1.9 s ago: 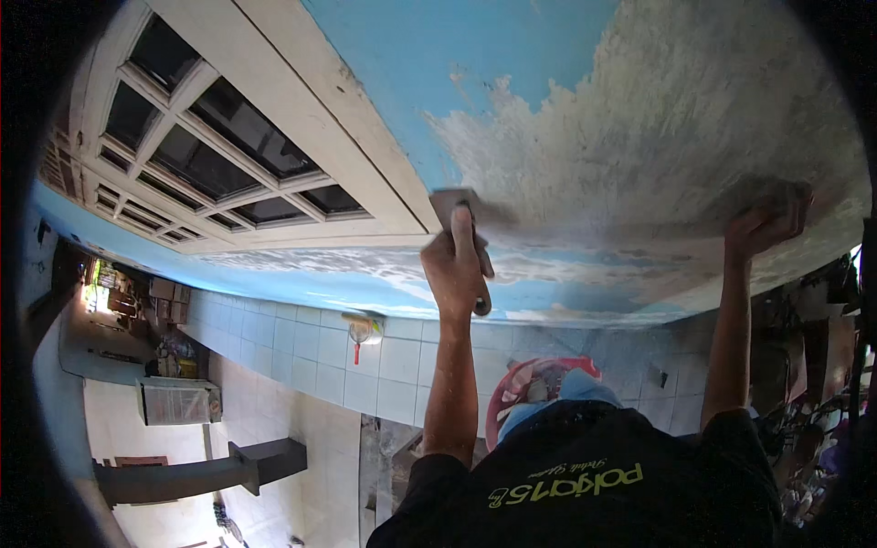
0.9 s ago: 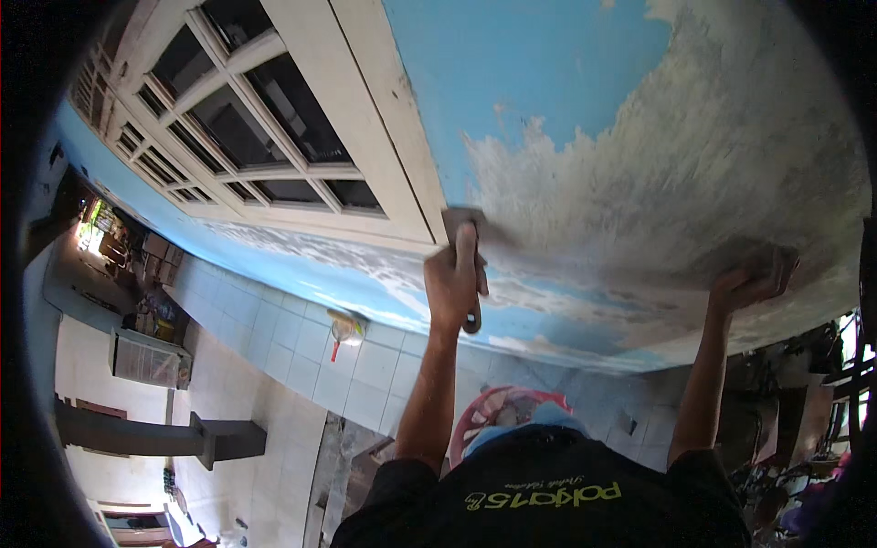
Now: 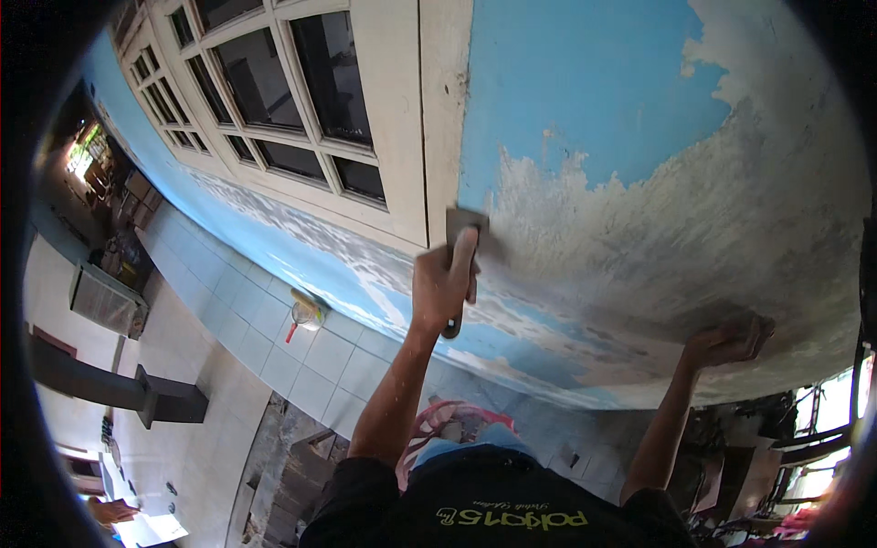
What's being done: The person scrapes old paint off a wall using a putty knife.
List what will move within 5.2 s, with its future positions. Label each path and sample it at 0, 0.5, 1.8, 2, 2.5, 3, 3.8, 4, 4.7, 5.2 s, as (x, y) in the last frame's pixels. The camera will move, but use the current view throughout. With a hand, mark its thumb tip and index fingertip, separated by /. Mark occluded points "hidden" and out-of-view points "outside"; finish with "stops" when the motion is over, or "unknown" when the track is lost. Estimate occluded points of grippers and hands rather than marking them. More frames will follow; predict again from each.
metal putty knife with brown handle: (460, 263) (466, 244) (474, 224) (468, 255) (470, 226) (469, 259) (463, 250) (465, 250) (452, 251) (457, 237)
left hand: (472, 229)/(473, 277) (481, 217)/(482, 266) (486, 190)/(489, 241) (481, 210)/(486, 258) (480, 194)/(482, 248) (478, 216)/(482, 262) (476, 211)/(477, 260) (473, 211)/(476, 260) (471, 207)/(470, 255) (467, 203)/(470, 252)

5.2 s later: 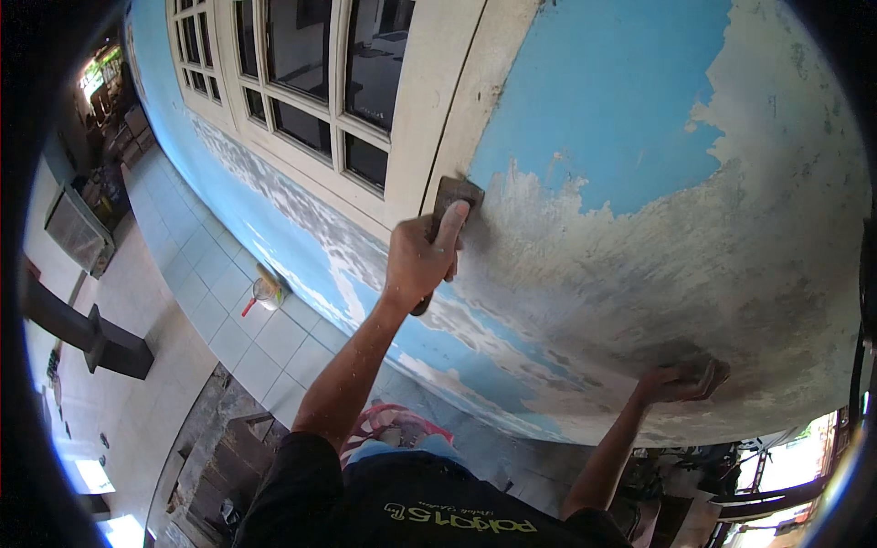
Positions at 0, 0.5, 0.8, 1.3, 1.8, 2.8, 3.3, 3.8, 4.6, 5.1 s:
metal putty knife with brown handle: (444, 237) (437, 255) (440, 244) (452, 230) (454, 206) (458, 229) (472, 258) (478, 220) (495, 254) (504, 255)
left hand: (461, 207)/(452, 254) (457, 217)/(448, 261) (460, 211)/(450, 257) (472, 195)/(462, 244) (475, 174)/(466, 230) (476, 197)/(474, 251) (483, 207)/(481, 259) (496, 176)/(491, 238) (513, 208)/(508, 264) (520, 217)/(518, 274)
right hand: (689, 365)/(713, 359) (687, 366)/(714, 360) (688, 362)/(713, 354) (686, 363)/(710, 356) (685, 363)/(710, 358) (683, 364)/(704, 356) stops

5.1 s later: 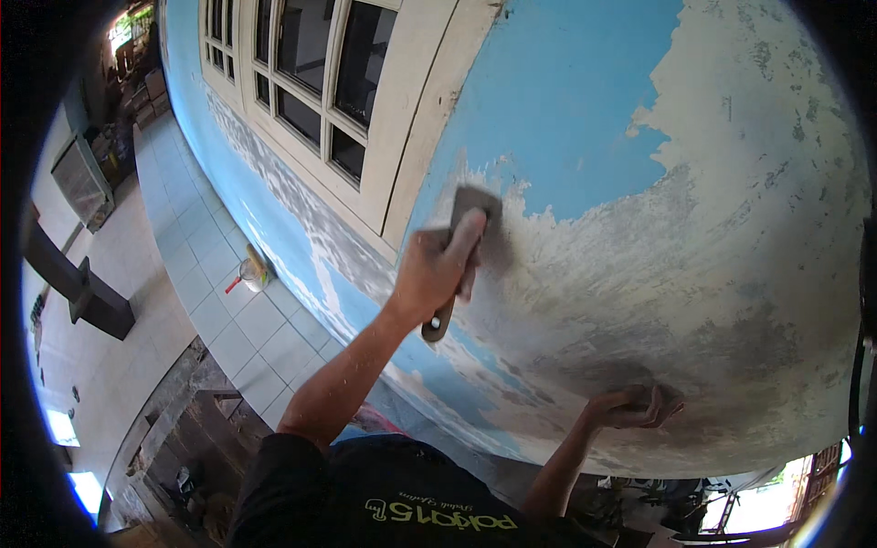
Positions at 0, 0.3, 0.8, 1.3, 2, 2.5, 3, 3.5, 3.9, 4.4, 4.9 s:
metal putty knife with brown handle: (459, 255) (459, 244) (441, 246) (441, 222) (451, 255) (465, 400) (484, 421) (510, 289) (490, 271) (484, 276) (501, 256)
left hand: (478, 219)/(471, 275) (480, 204)/(470, 259) (461, 211)/(452, 260) (469, 188)/(453, 242) (460, 237)/(464, 274) (436, 244)/(427, 201) (443, 381)/(450, 372) (406, 338)/(410, 332) (418, 322)/(421, 305) (401, 327)/(405, 316) (402, 325)/(405, 315)
right hand: (635, 390)/(659, 384) (638, 396)/(661, 388) (638, 387)/(658, 385) (643, 395)/(664, 393) (571, 380)/(613, 373) (465, 380)/(482, 361) (498, 405)/(507, 384) (520, 269)/(504, 260) (508, 237)/(480, 246) (504, 237)/(478, 244) (519, 226)/(493, 233)

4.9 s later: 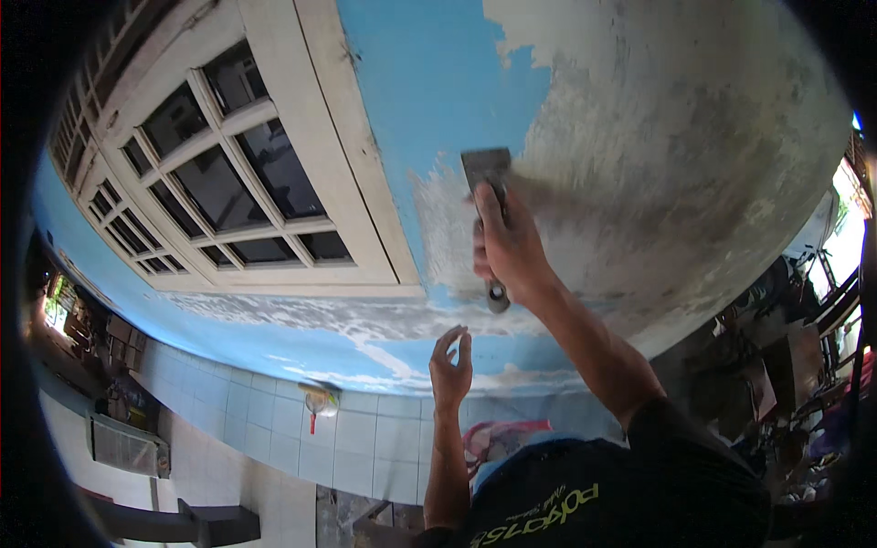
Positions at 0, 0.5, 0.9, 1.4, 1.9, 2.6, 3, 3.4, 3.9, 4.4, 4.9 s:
metal putty knife with brown handle: (492, 222) (509, 245) (503, 242) (485, 218) (503, 244) (520, 232) (508, 208) (479, 268) (441, 230) (426, 226) (438, 238)
left hand: (466, 334)/(462, 326) (472, 339)/(469, 332) (469, 341)/(469, 334) (464, 330)/(464, 324) (469, 334)/(470, 325) (469, 344)/(471, 337) (475, 333)/(478, 325) (464, 263)/(483, 254) (454, 233)/(426, 203) (441, 238)/(413, 203) (447, 239)/(415, 209)
right hand: (486, 191)/(472, 211) (496, 212)/(484, 229) (486, 206)/(473, 224) (480, 189)/(466, 209) (488, 200)/(475, 219) (512, 198)/(497, 214) (503, 175)/(487, 195) (483, 256)/(480, 241) (675, 182)/(695, 161) (689, 210)/(706, 197) (687, 213)/(695, 204)

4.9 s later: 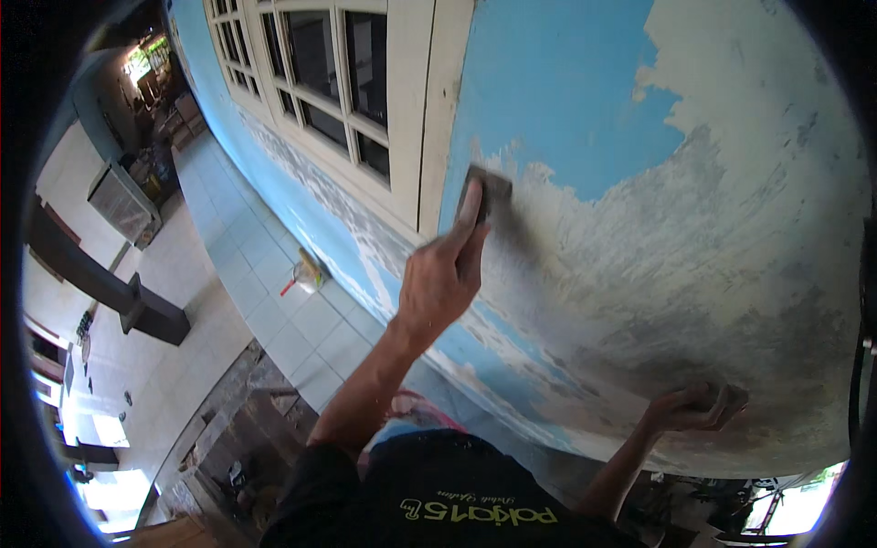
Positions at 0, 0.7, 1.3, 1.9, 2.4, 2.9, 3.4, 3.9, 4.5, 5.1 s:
metal putty knife with brown handle: (474, 219) (480, 205) (496, 204) (503, 202) (506, 197) (507, 193) (490, 227) (480, 220) (473, 192) (483, 187)
left hand: (482, 227)/(473, 178) (491, 226)/(483, 171) (505, 227)/(499, 171) (511, 226)/(507, 166) (514, 226)/(511, 163) (522, 211)/(519, 147) (501, 227)/(496, 169) (493, 216)/(484, 159) stops

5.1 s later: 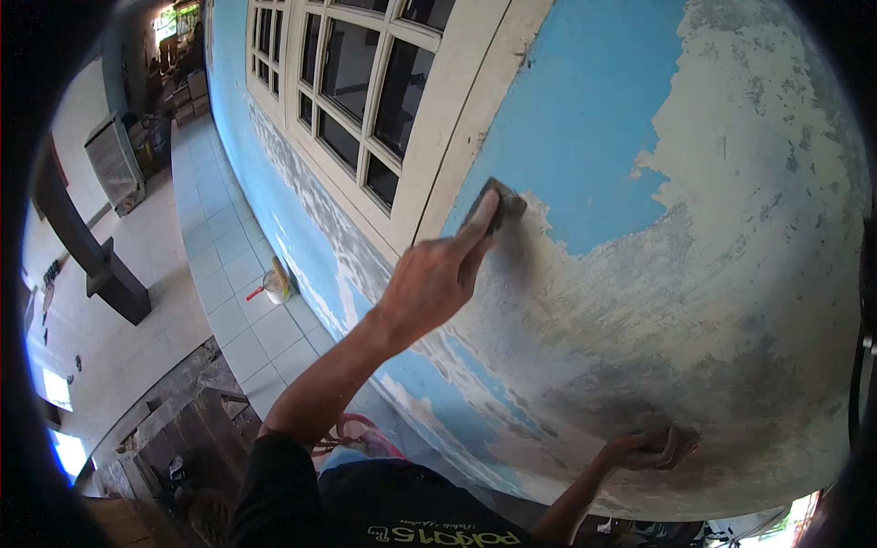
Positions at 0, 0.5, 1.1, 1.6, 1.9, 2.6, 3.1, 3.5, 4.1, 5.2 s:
metal putty knife with brown handle: (480, 230) (481, 247) (482, 236) (480, 250) (477, 240) (475, 214) (469, 210) (467, 233) (471, 226) (465, 231)
left hand: (483, 252)/(487, 199) (487, 255)/(489, 203) (490, 244)/(493, 191) (485, 258)/(484, 207) (485, 248)/(488, 197) (477, 239)/(482, 194) (477, 226)/(470, 174) (469, 246)/(469, 199) (473, 241)/(470, 188) (472, 243)/(472, 189)

